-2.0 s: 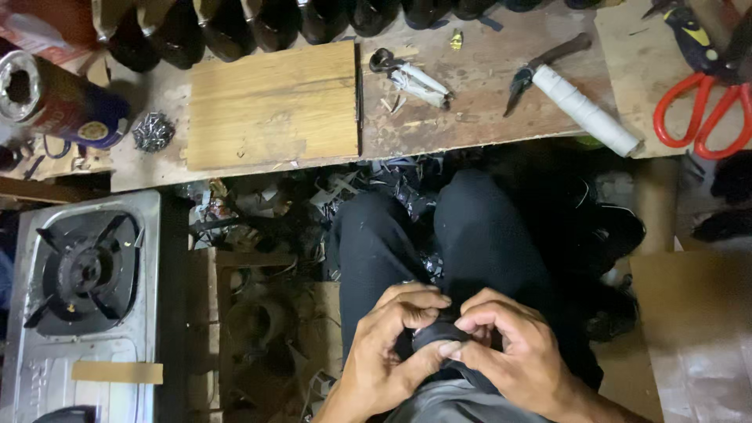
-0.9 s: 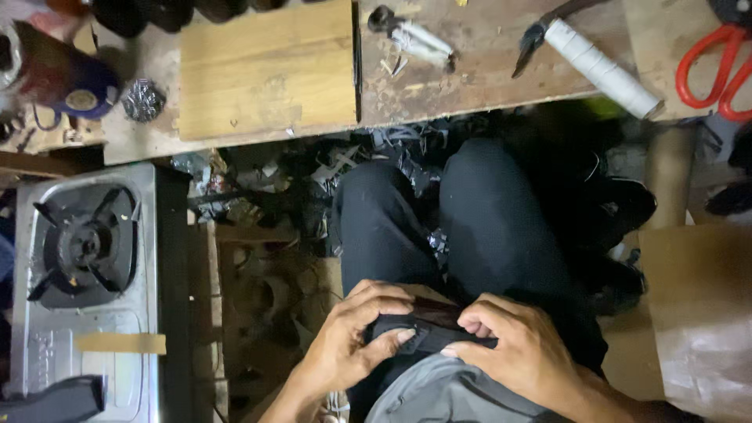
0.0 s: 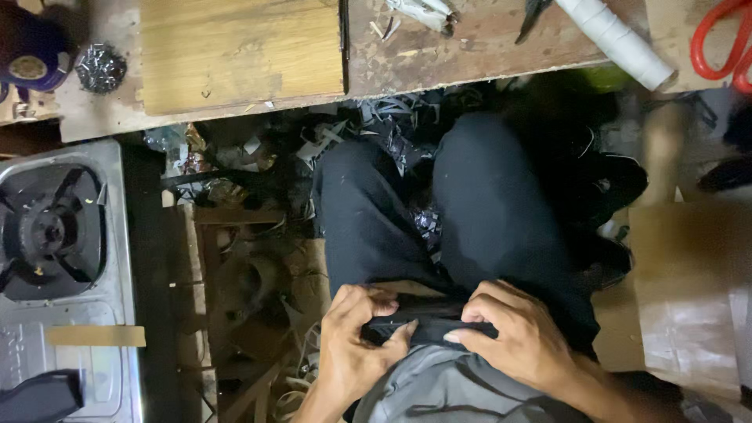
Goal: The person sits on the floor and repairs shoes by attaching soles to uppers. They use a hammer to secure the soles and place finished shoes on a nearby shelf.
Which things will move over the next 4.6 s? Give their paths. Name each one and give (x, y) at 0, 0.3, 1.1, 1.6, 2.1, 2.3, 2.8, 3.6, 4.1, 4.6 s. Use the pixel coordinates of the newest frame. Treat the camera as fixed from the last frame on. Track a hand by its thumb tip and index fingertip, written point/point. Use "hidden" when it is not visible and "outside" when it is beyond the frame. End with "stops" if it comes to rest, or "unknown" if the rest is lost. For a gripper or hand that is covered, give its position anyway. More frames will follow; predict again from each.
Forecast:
brown shoe with black sole on a last: (425, 320) (426, 323) (466, 335) (472, 352) (461, 350) (462, 353) (456, 350) (466, 361) (445, 293) (447, 308)
left hand: (407, 329)/(389, 311) (407, 341)/(390, 320) (462, 370)/(462, 308) (464, 390)/(467, 325) (465, 384)/(470, 320) (466, 382)/(473, 324) (459, 379)/(470, 315) (471, 400)/(475, 339) (417, 300)/(392, 235) (412, 302)/(401, 255)
right hand: (453, 334)/(475, 322) (449, 329)/(473, 320) (504, 360)/(501, 311) (511, 364)/(508, 335) (491, 370)/(503, 357) (488, 372)/(510, 362) (476, 369)/(487, 335) (515, 380)/(510, 343) (488, 367)/(467, 276) (481, 349)/(484, 275)

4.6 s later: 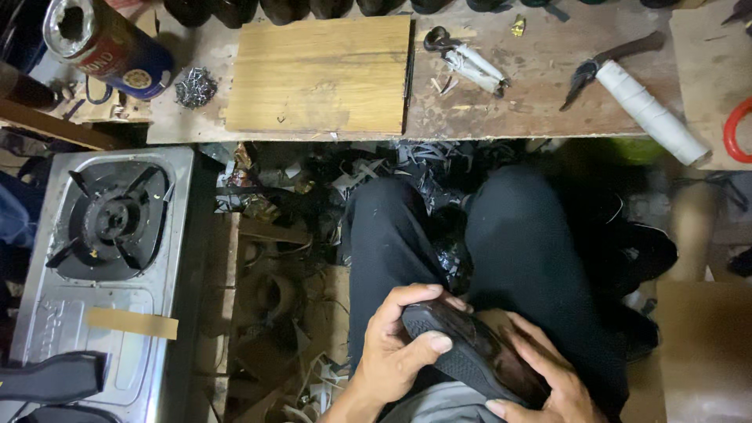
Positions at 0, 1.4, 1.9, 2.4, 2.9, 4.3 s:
brown shoe with black sole on a last: (472, 355) (449, 389) (460, 411) (433, 401) (442, 389) (463, 390)
left hand: (445, 340)/(438, 293) (428, 398)/(427, 368) outside/(442, 411) (383, 419)/(390, 386) outside/(426, 372) outside/(434, 386)
right hand: (500, 406)/(509, 329) (443, 410)/(475, 399) outside/(485, 403) (472, 415)/(473, 369) (455, 414)/(469, 401) (490, 417)/(516, 393)

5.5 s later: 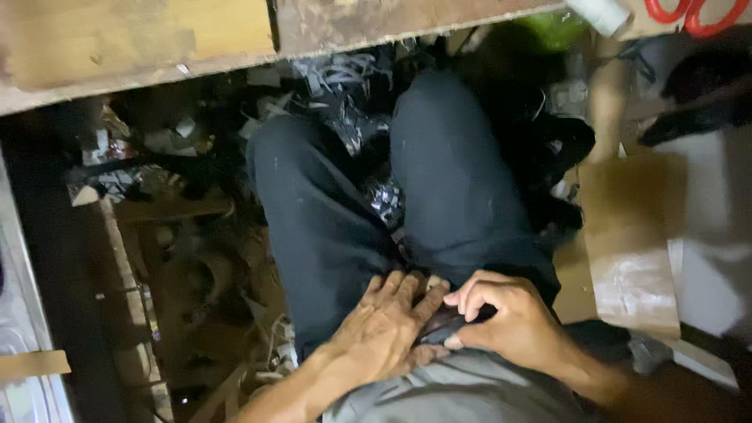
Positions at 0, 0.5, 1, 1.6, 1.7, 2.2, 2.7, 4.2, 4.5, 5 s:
brown shoe with black sole on a last: (437, 323) (435, 322) (440, 332) (430, 275) (424, 273) (411, 282) (385, 288) (426, 258) (409, 257) (405, 215)
hammer with white wrapped handle: (593, 9) (593, 9) (593, 9) (593, 9) (593, 9) (593, 9) (593, 9) (532, 236) (521, 220) (523, 224)
left hand: (439, 358)/(441, 282) (438, 366)/(433, 279) (453, 373)/(444, 300) (365, 352)/(349, 268) (356, 327)/(345, 268) (370, 326)/(362, 270) (313, 210)/(329, 183) (411, 170)/(400, 152) (425, 184)/(385, 131) (442, 221)/(372, 145)
right hand: (452, 342)/(474, 319) (456, 352)/(441, 297) (459, 367)/(455, 325) (503, 307)/(496, 262) (502, 294)/(498, 250) (444, 304)/(439, 261) (431, 214)/(426, 185) (475, 227)/(469, 217) (478, 206)/(469, 196) (474, 213)/(474, 204)

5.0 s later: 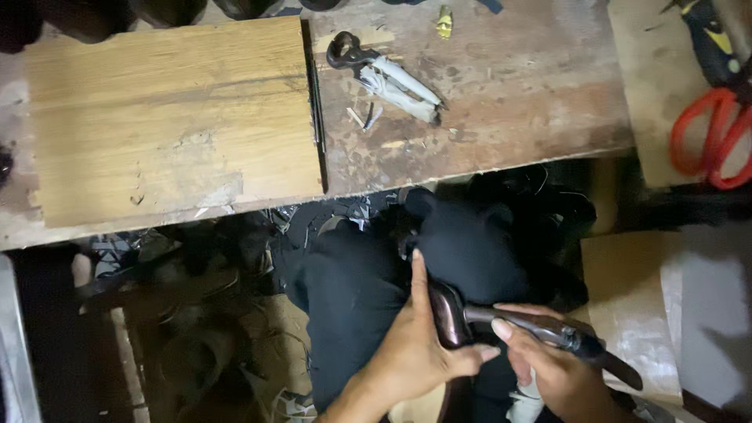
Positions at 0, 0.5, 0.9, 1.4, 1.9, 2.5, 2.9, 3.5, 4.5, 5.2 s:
brown shoe with black sole on a last: (444, 347) (451, 329) (457, 333) (486, 385) outside outside outside outside (452, 346) (439, 327)
hammer with white wrapped handle: (557, 352) (568, 322) (533, 279) (635, 374) outside outside outside outside outside outside
left hand: (484, 361)/(403, 261) (491, 361)/(410, 264) (500, 365)/(412, 263) outside/(481, 317) outside outside outside outside/(509, 393) (441, 344)/(478, 340) (431, 341)/(458, 334)
right hand: (506, 335)/(504, 321) (510, 313)/(509, 308) (505, 308)/(483, 294) (566, 380)/(547, 346) outside outside outside outside outside/(562, 415) outside/(528, 404)

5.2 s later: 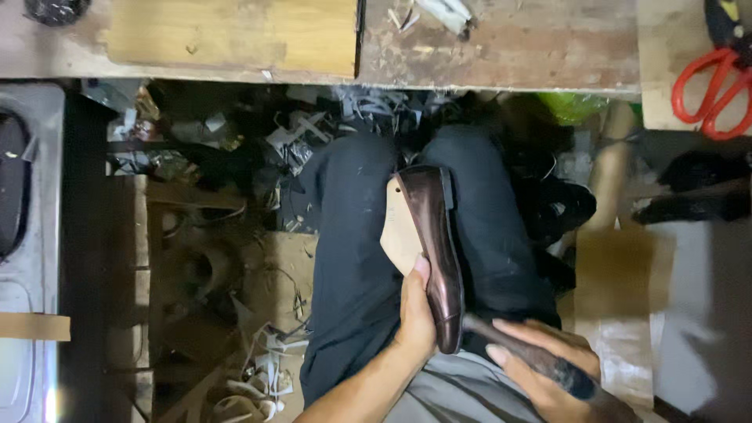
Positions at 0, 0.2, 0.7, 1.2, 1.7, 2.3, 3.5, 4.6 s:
brown shoe with black sole on a last: (428, 254) (426, 253) (430, 257) (437, 274) (436, 285) (437, 254) (450, 358) (407, 257)
hammer with white wrapped handle: (545, 364) (540, 332) (525, 275) (533, 273) (535, 285) (543, 266) (597, 385) (504, 363)
left hand: (418, 262)/(444, 264) (415, 265)/(440, 269) (426, 274)/(445, 265) (427, 291)/(426, 259) (433, 219)/(426, 208) (450, 249)/(439, 224) (468, 404)/(466, 354) (388, 276)/(424, 276)
right hand: (493, 349)/(498, 323) (487, 325)/(490, 305) (482, 255)/(478, 252) (505, 250)/(487, 241) (505, 262)/(491, 247) (492, 252)/(485, 250) (535, 396)/(518, 352) (473, 387)/(464, 337)

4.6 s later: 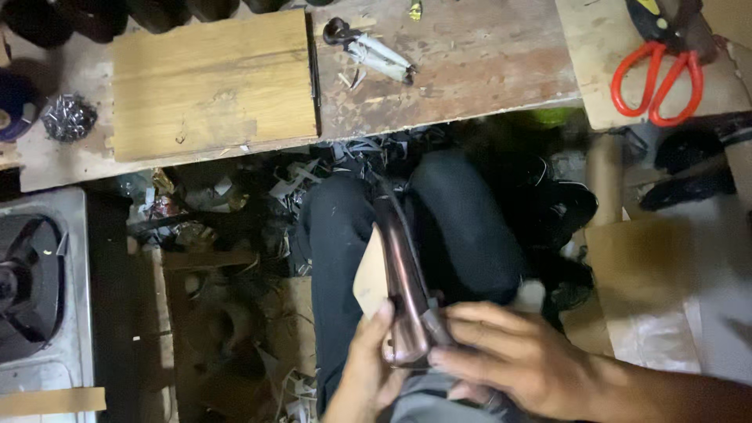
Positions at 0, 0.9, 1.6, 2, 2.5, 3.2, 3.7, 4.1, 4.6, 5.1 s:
brown shoe with black sole on a last: (397, 282) (422, 287) (419, 273) (413, 280) (415, 281) (409, 219) (413, 203) (416, 208) (412, 211) (426, 219)
hammer with white wrapped handle: (482, 370) (548, 338) (507, 318) (515, 328) (505, 336) (474, 300) (453, 242) (497, 246) (447, 218) (494, 226)
left hand: (381, 303)/(417, 297) (419, 316)/(420, 300) (421, 313)/(421, 285) (413, 310)/(423, 287) (406, 324)/(424, 299) (362, 241)/(349, 210) (366, 209)/(357, 200) (365, 211)/(359, 202) (367, 216)/(356, 208) (385, 232)/(361, 205)
right hand: (460, 399)/(437, 350) (493, 339)/(483, 324) (463, 308)/(468, 282) (485, 330)/(479, 288) (484, 347)/(485, 308) (469, 318)/(465, 296) (437, 266)/(439, 252) (472, 261)/(483, 231) (442, 244)/(445, 229) (476, 246)/(485, 217)

